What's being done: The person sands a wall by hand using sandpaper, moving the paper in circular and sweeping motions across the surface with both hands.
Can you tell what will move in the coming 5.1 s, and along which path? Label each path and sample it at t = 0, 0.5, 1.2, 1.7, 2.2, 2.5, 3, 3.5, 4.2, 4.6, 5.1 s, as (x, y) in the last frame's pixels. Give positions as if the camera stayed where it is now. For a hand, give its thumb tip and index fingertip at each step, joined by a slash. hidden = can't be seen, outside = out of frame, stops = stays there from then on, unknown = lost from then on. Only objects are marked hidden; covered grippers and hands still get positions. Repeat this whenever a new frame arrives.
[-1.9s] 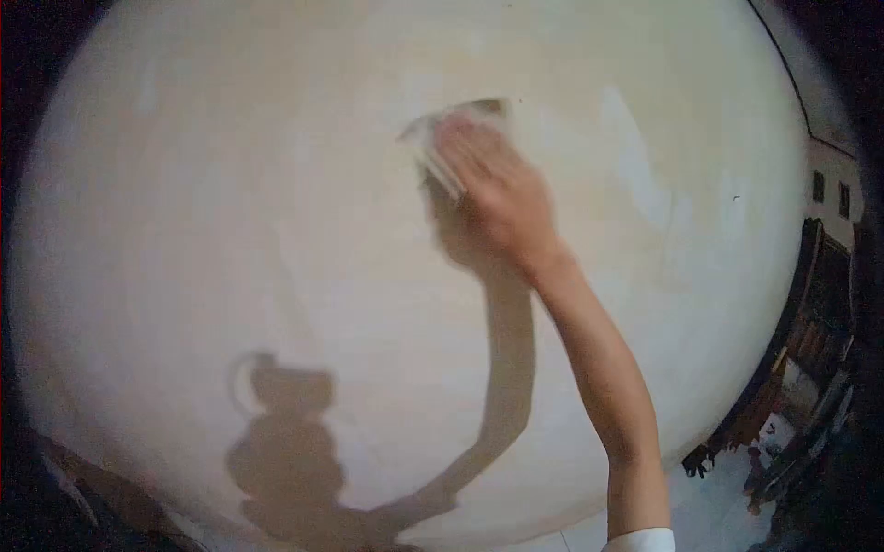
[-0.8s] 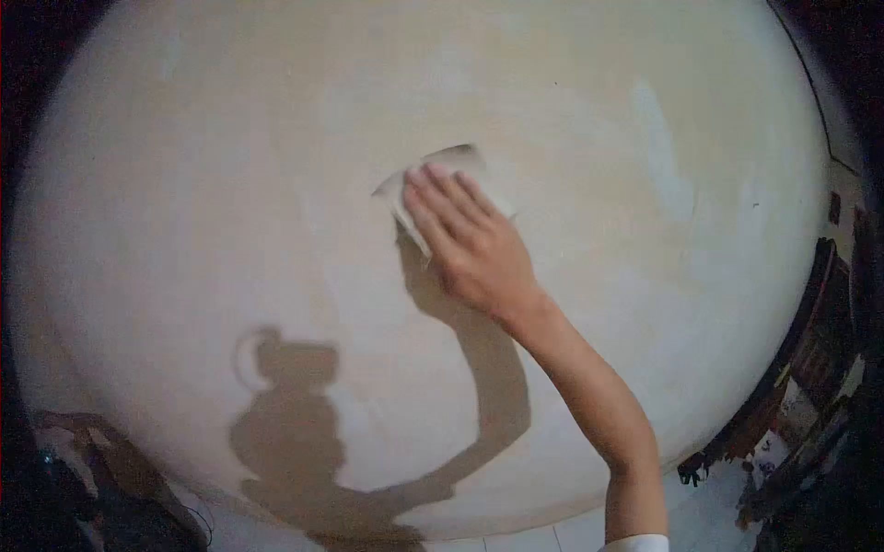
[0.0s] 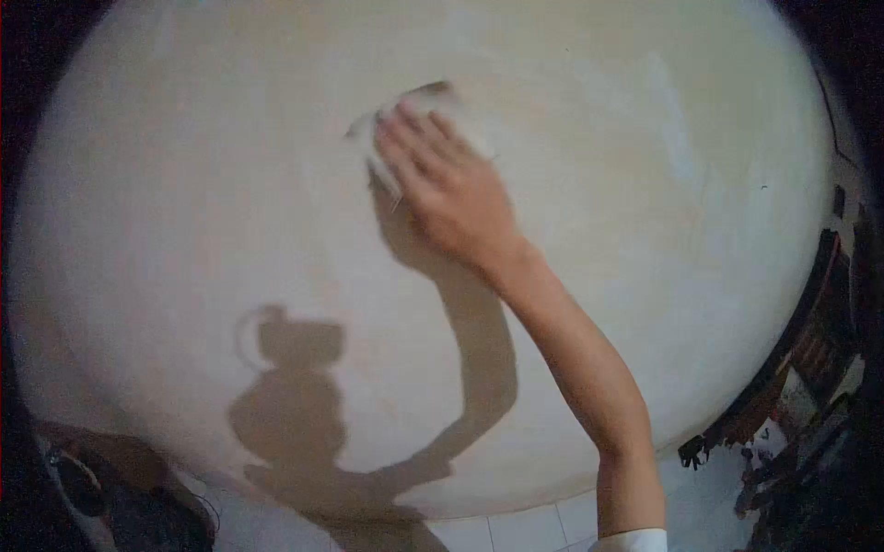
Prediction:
large sandpaper sheet: (417, 134) (455, 124) (534, 63) (531, 61) (494, 43) (455, 74) (594, 94) (597, 77) (569, 50) (484, 77) (544, 31)
small curled sandpaper piece: hidden hidden hidden hidden hidden hidden hidden (282, 412) (279, 381) (281, 382) (290, 380)
right hand: (434, 167)/(399, 118) (469, 153)/(444, 105) (469, 102)/(483, 57) (482, 82)/(492, 41) (455, 77)/(452, 34) (459, 120)/(438, 77) (584, 116)/(569, 74) (587, 114)/(571, 66) (536, 92)/(525, 46) (511, 103)/(484, 57) (525, 73)/(503, 29)

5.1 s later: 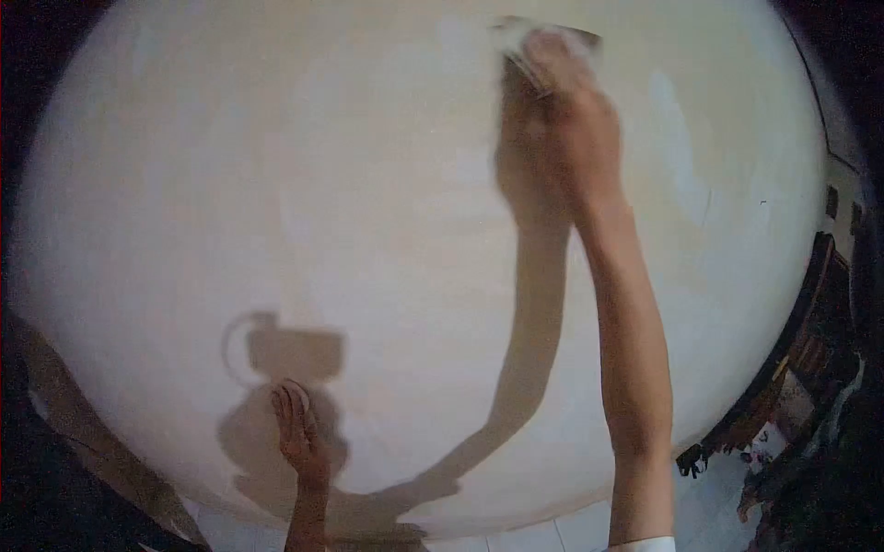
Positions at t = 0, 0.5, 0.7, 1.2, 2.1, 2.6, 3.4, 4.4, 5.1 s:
large sandpaper sheet: (552, 52) (531, 14) (317, 72) (268, 74) (237, 73) (312, 80) (85, 232) (66, 304) (33, 303)
small curled sandpaper piece: (291, 400) (291, 406) (291, 407) (295, 397) (291, 431) (355, 476) (203, 441) (132, 416) (125, 436)
left hand: (303, 413)/(291, 390) (304, 422)/(295, 398) (309, 418)/(299, 396) (310, 410)/(302, 389) (302, 446)/(296, 420) (371, 484)/(367, 462) (210, 454)/(205, 434) (137, 426)/(133, 413) (131, 440)/(126, 430)
right hand: (533, 95)/(512, 49) (495, 67)/(479, 22) (336, 113)/(313, 72) (263, 120)/(262, 76) (225, 129)/(221, 86) (320, 137)/(337, 106) (96, 257)/(86, 236) (73, 311)/(64, 299) (29, 304)/(33, 290)

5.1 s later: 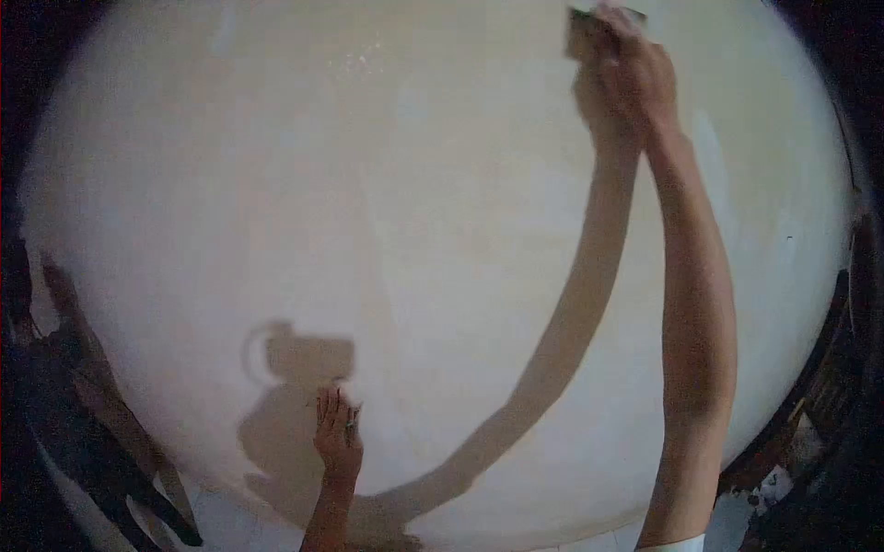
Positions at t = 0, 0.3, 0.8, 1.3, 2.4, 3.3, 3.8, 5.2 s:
large sandpaper sheet: (608, 22) outside (388, 14) outside outside (671, 375) (716, 366) hidden
small curled sandpaper piece: (334, 404) (307, 419) (268, 427) (259, 400) (263, 403) (370, 408) (340, 177) (135, 94)
left hand: (351, 412)/(343, 393) (323, 432)/(311, 409) (272, 447)/(261, 423) (276, 414)/(269, 392) (284, 423)/(271, 394) (388, 434)/(382, 411) (362, 227)/(325, 169) (127, 137)/(136, 84)
right hand: (595, 9)/(573, 7) (578, 5)/outside (401, 73)/(348, 12) (452, 23)/outside (566, 18)/outside (666, 403)/(671, 361) (703, 392)/(711, 354) unknown

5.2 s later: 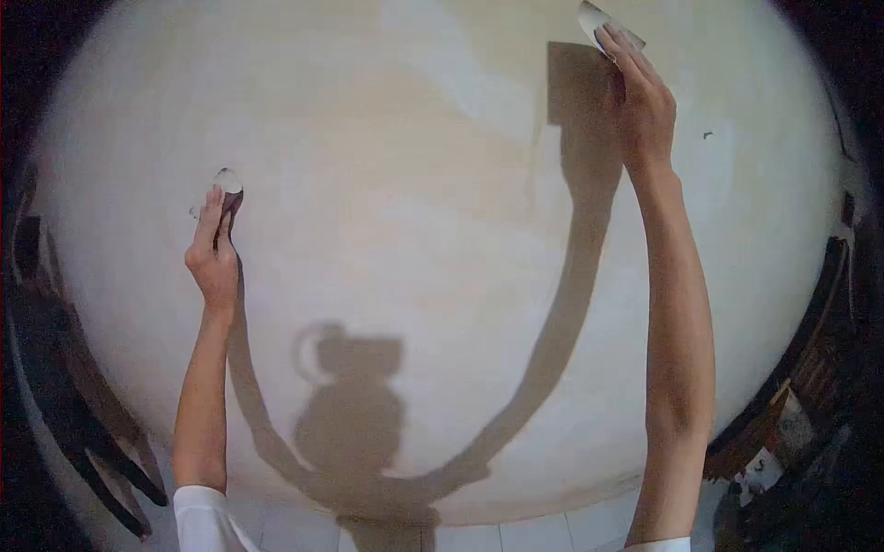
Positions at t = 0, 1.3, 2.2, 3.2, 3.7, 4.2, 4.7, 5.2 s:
large sandpaper sheet: (610, 33) (486, 57) (480, 87) (466, 195) (540, 159) (460, 178) (511, 144) (541, 121)
left hand: (221, 219)/(219, 189) (214, 220)/(213, 192) stops
right hand: (612, 65)/(599, 28) (497, 94)/(493, 53) (489, 134)/(483, 87) (498, 223)/(471, 169) (527, 209)/(527, 141) (484, 217)/(457, 151) (508, 193)/(490, 131) (518, 180)/(520, 111)

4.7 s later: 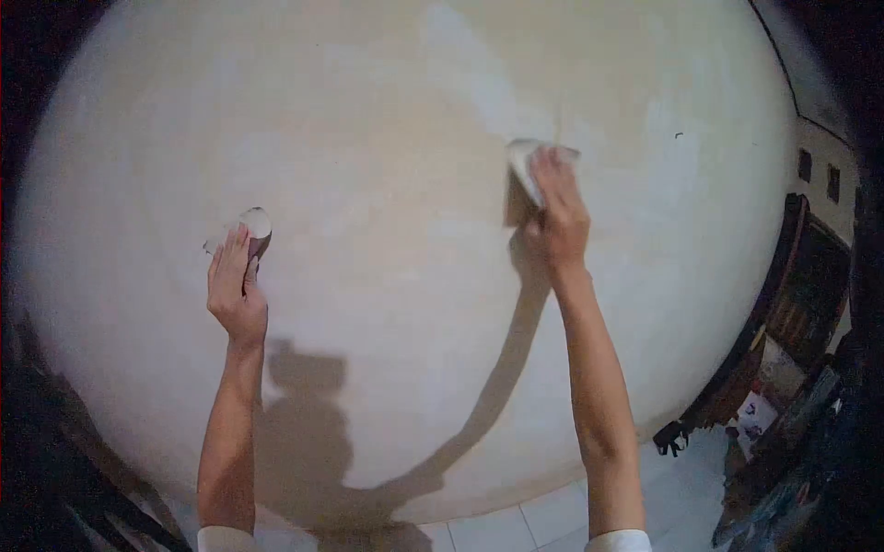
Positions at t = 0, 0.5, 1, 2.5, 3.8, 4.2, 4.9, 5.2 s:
large sandpaper sheet: (541, 170) (564, 150) (528, 135) (587, 121) (563, 213) (510, 256) (528, 209) (534, 197)
right hand: (538, 208)/(527, 160) (544, 197)/(549, 142) (524, 177)/(523, 128) (573, 160)/(574, 113) (564, 242)/(559, 205) (524, 278)/(515, 244) (524, 241)/(526, 198) (514, 229)/(525, 186)

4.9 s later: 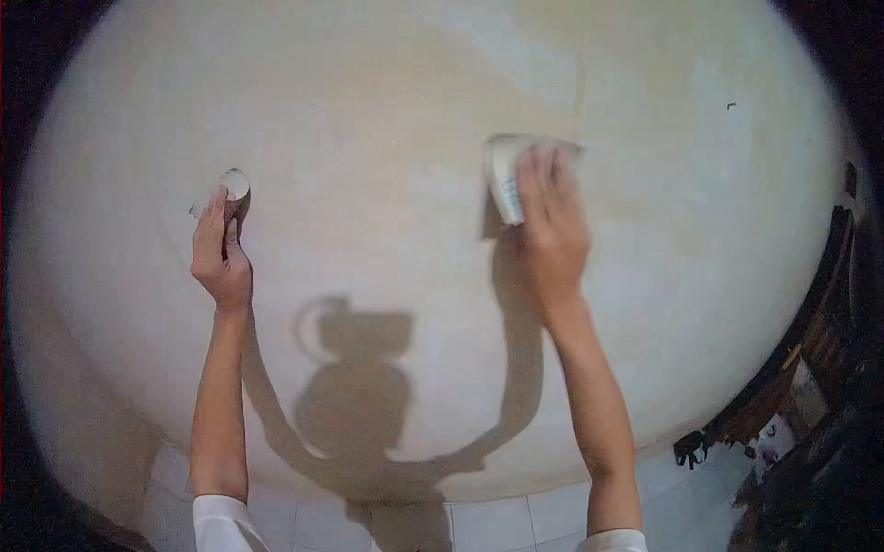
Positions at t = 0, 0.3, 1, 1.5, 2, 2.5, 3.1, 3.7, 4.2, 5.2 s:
large sandpaper sheet: (532, 174) (538, 158) (436, 216) (447, 200) (541, 144) (524, 149) (606, 153) (585, 183) (585, 163) (591, 152)
right hand: (527, 214)/(527, 158) (515, 198)/(525, 144) (452, 245)/(435, 199) (454, 234)/(452, 183) (515, 181)/(513, 133) (508, 197)/(519, 138) (586, 204)/(594, 140) (590, 221)/(590, 167) (591, 197)/(596, 145) (602, 198)/(599, 132)

